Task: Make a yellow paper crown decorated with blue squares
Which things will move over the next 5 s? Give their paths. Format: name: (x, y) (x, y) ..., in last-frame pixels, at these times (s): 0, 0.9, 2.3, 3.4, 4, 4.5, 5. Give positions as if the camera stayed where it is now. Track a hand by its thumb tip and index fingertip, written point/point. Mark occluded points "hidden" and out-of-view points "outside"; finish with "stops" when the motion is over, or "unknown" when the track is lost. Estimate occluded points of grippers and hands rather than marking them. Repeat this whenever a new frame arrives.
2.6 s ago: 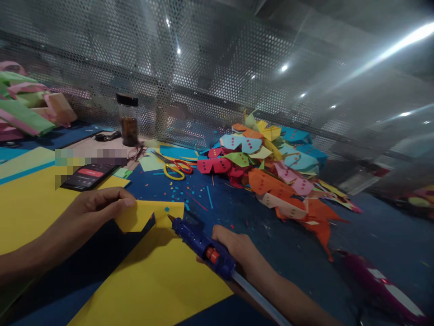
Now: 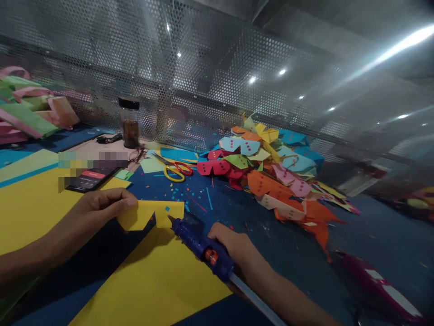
yellow folded paper crown piece: (151, 212) (152, 212) (152, 212) (147, 228) stops
blue hot glue gun: (202, 248) (199, 252) (212, 234) (217, 210) (205, 207) stops
left hand: (140, 201)/(132, 211) (139, 201)/(133, 212) (142, 200)/(133, 214) (133, 209)/(125, 219) (132, 211)/(125, 220) (133, 211)/(126, 220) (133, 210)/(128, 219)
right hand: (211, 259)/(206, 254) (214, 259)/(211, 257) (200, 245)/(218, 253) (205, 220)/(213, 226) (194, 217)/(201, 221) (195, 216)/(199, 213) (194, 216)/(199, 217)

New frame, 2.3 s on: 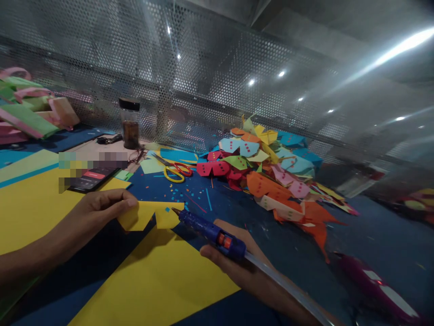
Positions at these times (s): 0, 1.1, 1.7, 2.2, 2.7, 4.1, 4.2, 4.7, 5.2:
yellow folded paper crown piece: (152, 212) (147, 228) (148, 229) (148, 229) (149, 229) (149, 208) stops
blue hot glue gun: (212, 234) (216, 210) (204, 207) (204, 206) (202, 206) (210, 229) (210, 231) (206, 238) (203, 247)
small blue paper square: hidden hidden hidden hidden hidden (169, 206) (169, 208) (167, 210) (166, 215)
left hand: (142, 201)/(133, 214) (133, 210)/(125, 219) (132, 211)/(125, 220) (133, 211)/(126, 220) (133, 211)/(128, 219) (137, 196)/(131, 213) (136, 196)/(132, 212) stops
right hand: (200, 245)/(217, 253) (204, 220)/(212, 227) (194, 217)/(200, 221) (194, 216)/(198, 214) (194, 216)/(199, 218) (198, 246)/(216, 254) (198, 246)/(217, 256) (196, 250)/(214, 259) (209, 257)/(203, 252)

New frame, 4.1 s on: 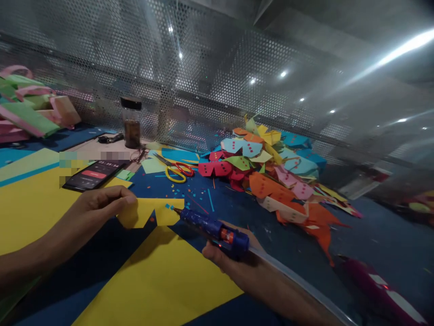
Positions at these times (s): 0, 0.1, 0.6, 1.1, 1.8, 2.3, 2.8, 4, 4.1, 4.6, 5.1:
yellow folded paper crown piece: (151, 209) (152, 209) (152, 208) (152, 210) (150, 216) (150, 219) (150, 220) (151, 216) stops
blue hot glue gun: (214, 231) (214, 234) (209, 240) (205, 249) (206, 262) (204, 267) (203, 266) (203, 260) stops
small blue paper square: (172, 207) (171, 209) (170, 211) (168, 216) (166, 225) (165, 228) (165, 228) (166, 223) stops
right hand: (201, 248)/(220, 257) (202, 249)/(221, 259) (200, 253)/(217, 262) (212, 259)/(206, 254) (223, 250)/(209, 256) (238, 257)/(207, 255) (234, 254)/(208, 253) (233, 250)/(207, 252) (227, 248)/(207, 253) (221, 247)/(207, 251) (225, 247)/(207, 252)

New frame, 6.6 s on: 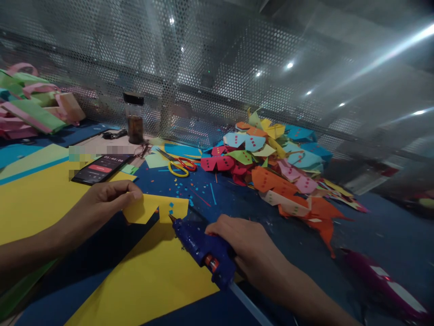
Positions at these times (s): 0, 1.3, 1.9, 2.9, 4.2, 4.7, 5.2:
right hand: (219, 242)/(207, 245) (219, 242)/(208, 243) (219, 239)/(206, 241) (217, 247)/(210, 246) (226, 245)/(217, 245) (225, 246)/(219, 245) (227, 244)/(221, 245)

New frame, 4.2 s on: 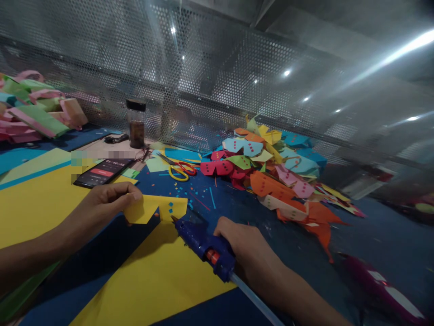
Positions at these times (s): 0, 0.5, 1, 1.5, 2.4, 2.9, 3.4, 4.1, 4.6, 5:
right hand: (226, 249)/(217, 249) (224, 250)/(218, 249) (226, 248)/(220, 248) (221, 246)/(221, 248) (216, 248)/(204, 244) (217, 249)/(211, 250) (223, 248)/(214, 249) stops

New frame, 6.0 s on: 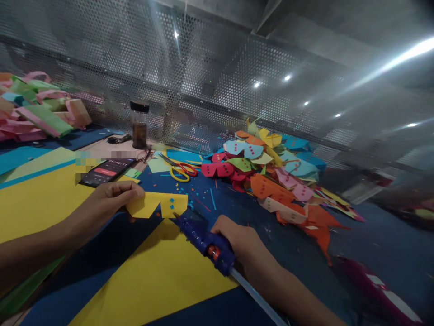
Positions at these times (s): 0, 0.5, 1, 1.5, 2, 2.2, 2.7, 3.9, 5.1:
yellow folded paper crown piece: (157, 202) (152, 193) (150, 191) (149, 193) (149, 193) (150, 193) (150, 192) (155, 196) (155, 196)
blue hot glue gun: (205, 241) (225, 215) (212, 210) (204, 210) (202, 209) (202, 208) (210, 205) (204, 234) (204, 234)
small blue paper square: (172, 207) (168, 196) (164, 193) (164, 195) (164, 196) (165, 195) (165, 194) (169, 200) (170, 199)
small blue paper square: hidden hidden hidden hidden hidden hidden (182, 194) (172, 206) (171, 206)
left hand: (148, 197)/(142, 201) (145, 191)/(139, 194) (139, 183)/(132, 186) (137, 186)/(131, 186) (137, 184)/(132, 187) (138, 184)/(133, 187) (139, 185)/(135, 189) (146, 187)/(139, 199) (144, 189)/(138, 197)
right hand: (217, 251)/(208, 245) (213, 225)/(226, 234) (204, 219)/(212, 228) (199, 219)/(209, 226) (197, 218)/(207, 224) (197, 218)/(206, 224) (202, 213)/(212, 225) (210, 244)/(201, 237) (212, 243)/(202, 236)

